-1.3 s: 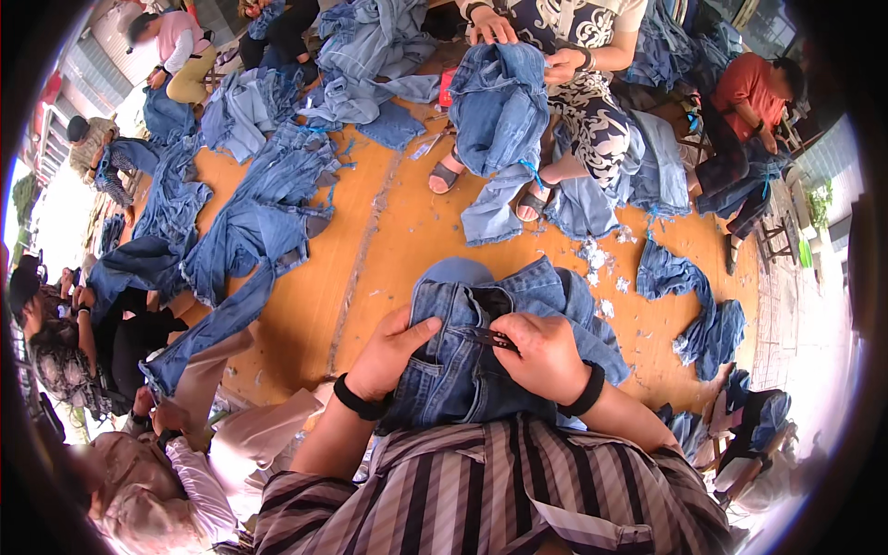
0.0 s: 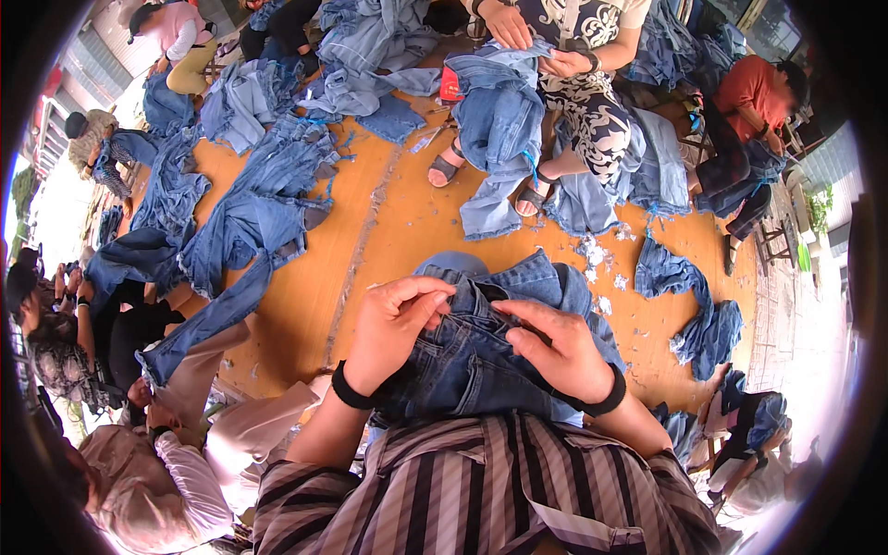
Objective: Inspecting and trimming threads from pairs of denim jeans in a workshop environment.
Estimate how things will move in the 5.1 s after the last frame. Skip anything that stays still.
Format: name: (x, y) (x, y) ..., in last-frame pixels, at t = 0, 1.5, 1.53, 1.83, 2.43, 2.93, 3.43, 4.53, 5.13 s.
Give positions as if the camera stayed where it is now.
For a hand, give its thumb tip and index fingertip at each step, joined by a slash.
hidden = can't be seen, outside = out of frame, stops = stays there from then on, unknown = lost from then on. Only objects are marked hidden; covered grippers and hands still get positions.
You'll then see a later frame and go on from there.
blue denim jeans: (486, 347) (472, 326) (472, 326) (471, 329) (468, 330) (466, 352) (504, 352) (512, 344) (508, 342)
black thread snips: (516, 323) (477, 357) (476, 358) (466, 366) (458, 363) (495, 347) (537, 372) (520, 374) (517, 369)
left hand: (444, 299)/(453, 294) (419, 358)/(428, 341) (420, 357)/(428, 344) (411, 357)/(412, 351) (412, 360)/(409, 355) (371, 342)/(371, 336) (457, 352)/(465, 345) (456, 355)/(463, 354) (455, 361)/(460, 359)
right hand: (507, 339)/(503, 304) (473, 368)/(469, 342) (472, 371)/(468, 344) (466, 378)/(459, 355) (456, 372)/(451, 356) (487, 358)/(482, 339) (520, 382)/(521, 360) (503, 383)/(502, 363) (500, 378)/(498, 357)

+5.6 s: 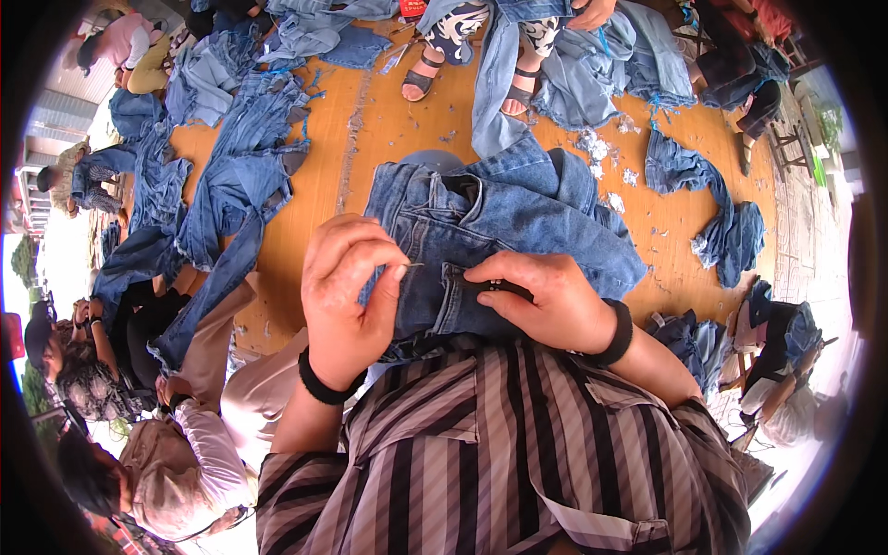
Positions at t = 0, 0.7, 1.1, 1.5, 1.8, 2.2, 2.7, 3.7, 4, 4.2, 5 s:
blue denim jeans: (483, 247) (496, 254) (508, 253) (487, 250) (469, 253) (466, 256) (477, 258) (502, 261) (504, 261) (507, 260) (458, 247)
black thread snips: (502, 286) (585, 261) (573, 257) (520, 220) (531, 222) (518, 229) (622, 222) (642, 255) (646, 248) (660, 235) (482, 211)
left hand: (398, 265)/(398, 261) (374, 205)/(385, 177) (450, 218)/(448, 212) (393, 191)/(385, 184) (279, 209)/(277, 210) (414, 212)/(408, 203) (295, 209)/(304, 198) (373, 204)/(392, 196) (365, 204)/(386, 197) (350, 197)/(370, 194) (343, 201)/(361, 196)
right hand: (484, 300)/(473, 275) (566, 272)/(571, 241) (550, 271)/(557, 237) (503, 239)/(501, 201) (517, 240)/(516, 205) (502, 249)/(501, 212) (606, 232)/(610, 206) (631, 252)/(634, 266) (635, 246)/(638, 262) (648, 228)/(650, 240) (470, 219)/(471, 204)

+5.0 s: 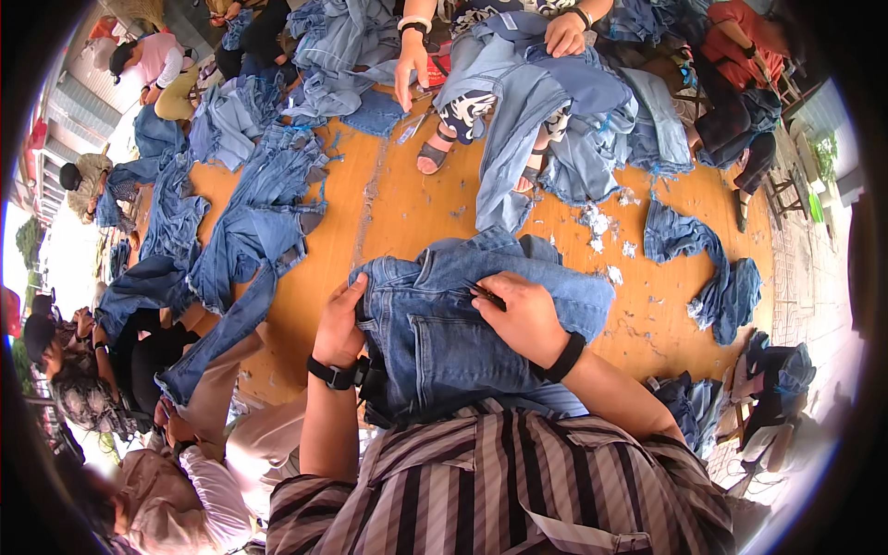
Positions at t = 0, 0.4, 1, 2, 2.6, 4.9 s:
blue denim jeans: (465, 326) (450, 330) (440, 328) (434, 327) (426, 324) (466, 318)
black thread snips: (488, 296) (457, 304) (452, 302) (460, 307) (441, 332) (561, 232)
left hand: (363, 276)/(379, 272) (356, 283)/(375, 279) (351, 285)/(369, 277) (348, 285)/(367, 280) (346, 284)/(366, 280) (356, 330)/(363, 325)
right hand: (477, 302)/(479, 288) (463, 311)/(465, 299) (450, 307)/(447, 298) (450, 308)/(452, 301) (436, 339)/(435, 326) (553, 242)/(553, 246)

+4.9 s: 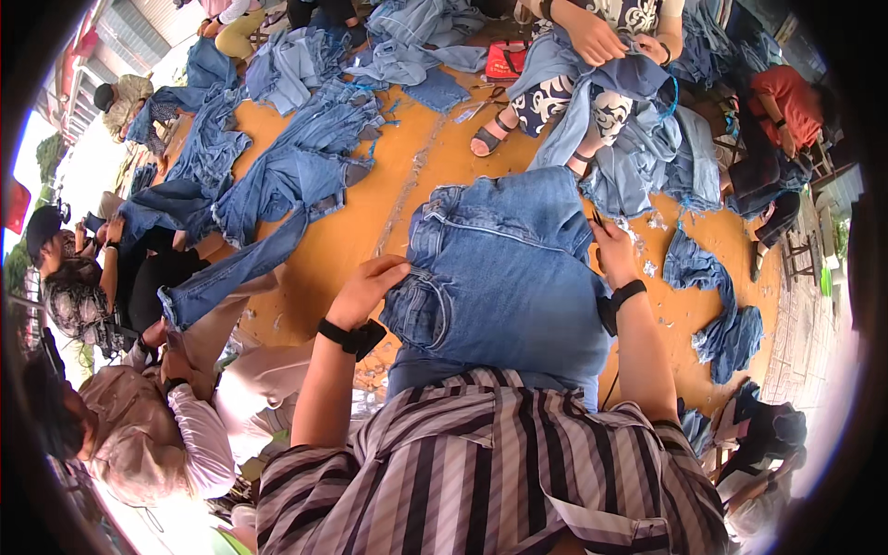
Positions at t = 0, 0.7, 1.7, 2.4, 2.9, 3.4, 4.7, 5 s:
blue denim jeans: (502, 280) (506, 279) (520, 281) (519, 278) (526, 268) (534, 273) stops
black thread snips: (599, 222) (617, 281) (582, 316) (583, 315) (579, 314) (587, 323) (591, 315) (582, 316)
left hand: (396, 270)/(401, 268) (403, 254)/(409, 247) (419, 295)/(446, 268) (495, 364)/(520, 357) (488, 309)/(520, 303) (506, 231)/(503, 195) (488, 247)/(493, 196) (498, 242)/(497, 195)
right hand: (592, 228)/(590, 234) (604, 282)/(602, 273) (573, 325)/(566, 305) (575, 324)/(567, 308) (574, 324)/(565, 309) (579, 332)/(567, 318) (581, 326)/(572, 313) (576, 324)/(566, 311)

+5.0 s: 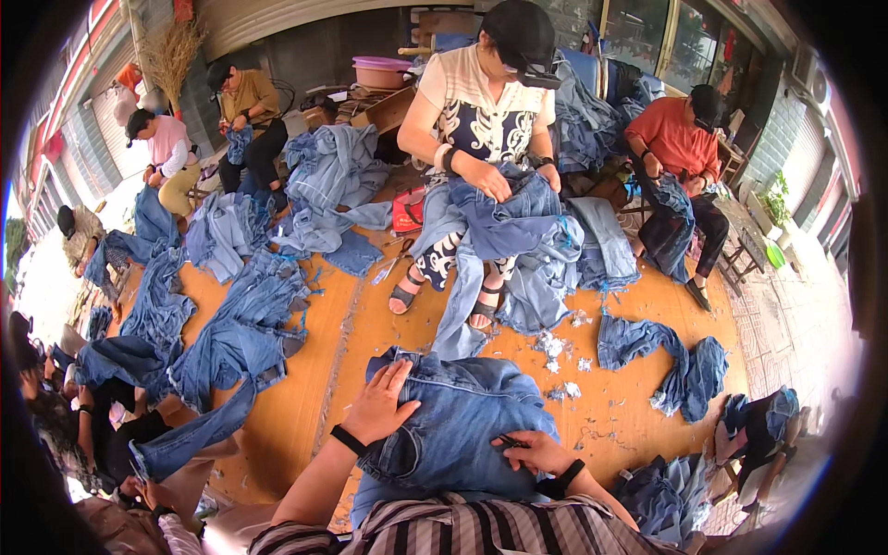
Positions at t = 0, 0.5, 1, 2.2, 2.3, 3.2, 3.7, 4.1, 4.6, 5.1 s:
blue denim jeans: (458, 419) (453, 426) (450, 423) (444, 417) (444, 414) (434, 417) (430, 414) (423, 417) stops
black thread snips: (512, 443) (509, 444) (513, 444) (428, 426) (429, 426) (413, 434) (407, 428) (401, 444) (413, 413) (426, 420)
left hand: (417, 403)/(408, 363) (414, 368)/(404, 339) (374, 425)/(379, 405) (441, 479)/(427, 469) (436, 475)/(425, 466) (375, 438)/(376, 440) (379, 443)/(380, 445) (360, 441)/(364, 446) (306, 436)/(311, 442) (383, 434)/(384, 421)
right hand: (507, 451)/(496, 442) (505, 455)/(493, 445) (506, 453)/(502, 448) (418, 433)/(426, 429) (418, 433)/(427, 428) (409, 445)/(405, 425) (397, 440)/(398, 422) (397, 450)/(394, 434) (406, 423)/(407, 405) (422, 429)/(423, 411)

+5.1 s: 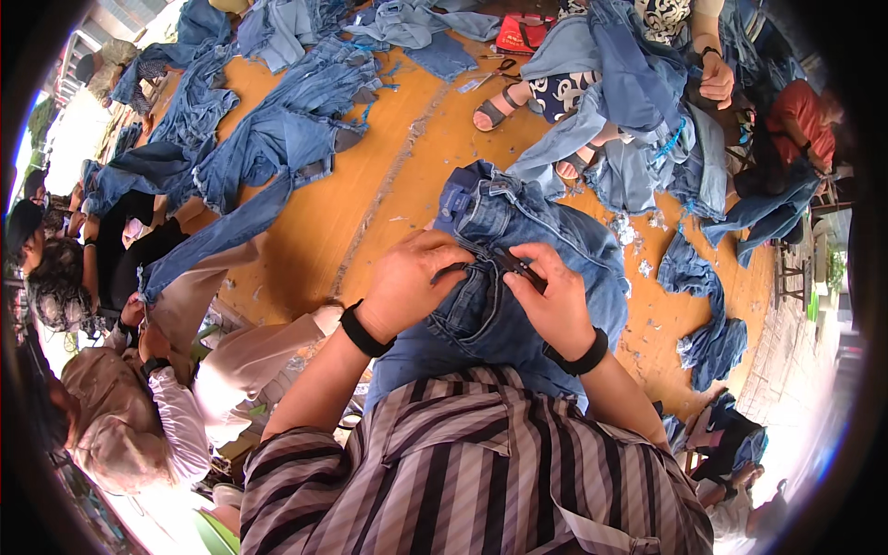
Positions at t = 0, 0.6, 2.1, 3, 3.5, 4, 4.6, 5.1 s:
blue denim jeans: (516, 261) (520, 260) (517, 285) (530, 286) (527, 286) (525, 276) (522, 274) (519, 270)
black thread snips: (518, 266) (509, 273) (632, 287) (605, 320) (495, 354) (483, 307) (482, 306) (483, 299)
left hand: (456, 270)/(465, 254) (454, 267)/(453, 255) (435, 218)/(424, 220) (449, 260)/(458, 239) (447, 294)/(447, 290) (438, 284)/(439, 288) (438, 282)/(440, 288) (424, 277)/(430, 283)
right hand: (510, 277)/(517, 254) (499, 284)/(504, 260) (629, 292)/(626, 280) (585, 322)/(587, 294) (493, 363)/(472, 344) (475, 316)/(476, 295) (473, 310)/(472, 298) (473, 308)/(475, 288)

